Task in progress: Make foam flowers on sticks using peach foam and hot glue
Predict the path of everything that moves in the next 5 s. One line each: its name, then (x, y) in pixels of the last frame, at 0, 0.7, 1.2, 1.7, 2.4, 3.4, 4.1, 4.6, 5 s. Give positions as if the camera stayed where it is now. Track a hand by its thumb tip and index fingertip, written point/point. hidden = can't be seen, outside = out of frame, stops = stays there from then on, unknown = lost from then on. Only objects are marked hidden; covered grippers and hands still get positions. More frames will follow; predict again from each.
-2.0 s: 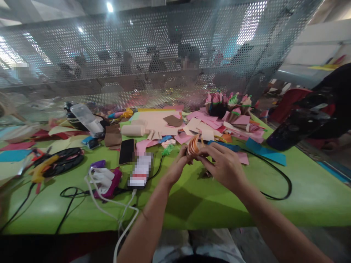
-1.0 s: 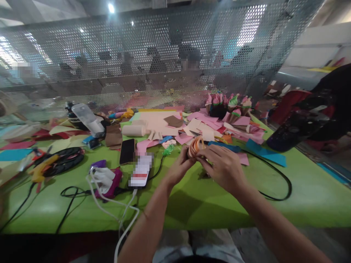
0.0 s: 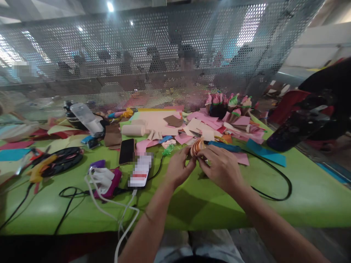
left hand: (197, 156)/(198, 149) (194, 157)/(198, 148) stops

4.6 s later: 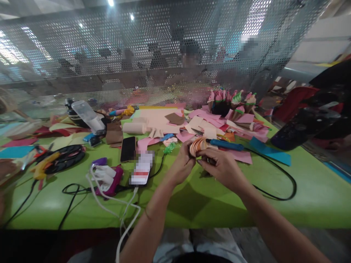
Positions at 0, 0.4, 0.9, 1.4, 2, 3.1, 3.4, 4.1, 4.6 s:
peach foam flower: (196, 147) (196, 145) (197, 145) (195, 144) (197, 144) (189, 142) (189, 142) stops
left hand: (194, 160)/(195, 143) (194, 157)/(195, 143) (199, 157)/(199, 145) (197, 156)/(195, 143) (201, 157)/(198, 147) (196, 155)/(192, 148) (192, 152)/(191, 149) (187, 150)/(187, 147) (188, 149)/(188, 148)
right hand: (199, 159)/(194, 158) (200, 159)/(193, 155) (199, 155)/(196, 156) (202, 153)/(200, 151) (203, 152)/(202, 153) (204, 155)/(196, 150) (202, 156)/(194, 151) (216, 161)/(214, 159) (239, 180)/(231, 174)

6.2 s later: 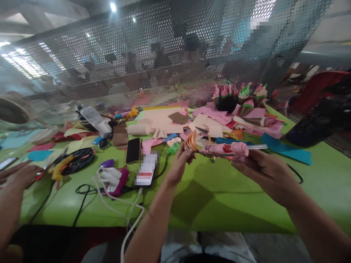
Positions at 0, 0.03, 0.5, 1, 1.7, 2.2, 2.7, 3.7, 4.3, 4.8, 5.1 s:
peach foam flower: (191, 144) (191, 144) (192, 144) (192, 144) (195, 147) (200, 147) stops
pink hot glue gun: (228, 150) (227, 150) (226, 150) (226, 162) (226, 174) stops
left hand: (192, 149)/(194, 148) (192, 149)/(193, 148) (193, 150)/(194, 146) (192, 151)/(193, 146) (189, 144)/(196, 150) (194, 146)/(200, 156) (196, 147)/(201, 154) (198, 150)/(200, 153) (194, 148)/(194, 157) (195, 148)/(195, 158) (197, 149)/(197, 156)

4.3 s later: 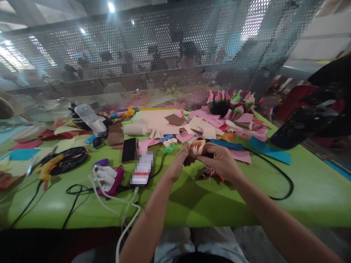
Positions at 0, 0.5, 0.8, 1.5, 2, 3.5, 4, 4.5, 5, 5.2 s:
peach foam flower: (196, 149) (196, 149) (197, 149) (196, 151) (194, 147) (193, 147) (186, 145) (187, 143) (196, 146) (198, 146)
left hand: (190, 147)/(190, 156) (191, 147)/(191, 157) (193, 149)/(193, 155) (191, 147)/(192, 156) (189, 148)/(196, 148) (196, 161)/(195, 149) (196, 156)/(189, 148) (193, 155)/(191, 149) (199, 156)/(194, 147) (200, 156)/(196, 146)
right hand: (197, 156)/(193, 157) (196, 156)/(194, 159) (197, 155)/(192, 156) (196, 158)/(192, 160) (200, 155)/(194, 154) (204, 153)/(199, 152) (210, 145)/(204, 147) (209, 148)/(209, 151) (215, 143)/(216, 153) (212, 146)/(213, 147)

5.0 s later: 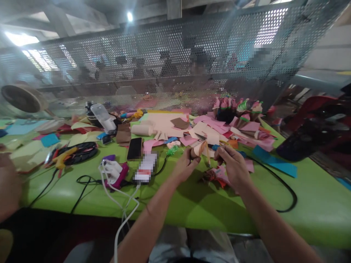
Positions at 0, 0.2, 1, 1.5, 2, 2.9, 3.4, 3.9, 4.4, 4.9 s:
peach foam flower: (199, 150) (200, 150) (213, 168) (210, 169) (212, 173) (205, 158) (204, 155) (195, 148) (184, 139) (186, 141)
left hand: (200, 159)/(197, 151) (201, 159)/(198, 150) (213, 178)/(212, 162) (211, 179)/(210, 166) (212, 184)/(210, 171) (201, 161)/(205, 161) (200, 155)/(204, 164) (191, 150)/(198, 158) (190, 150)/(189, 149) (194, 154)/(189, 152)
right hand: (216, 148)/(216, 157) (214, 150)/(215, 152) (216, 162)/(205, 159) (214, 169)/(205, 162) (207, 173)/(203, 169) (211, 159)/(208, 154) (206, 158)/(208, 161) (211, 152)/(207, 152) (217, 146)/(212, 149) (219, 144)/(215, 147)

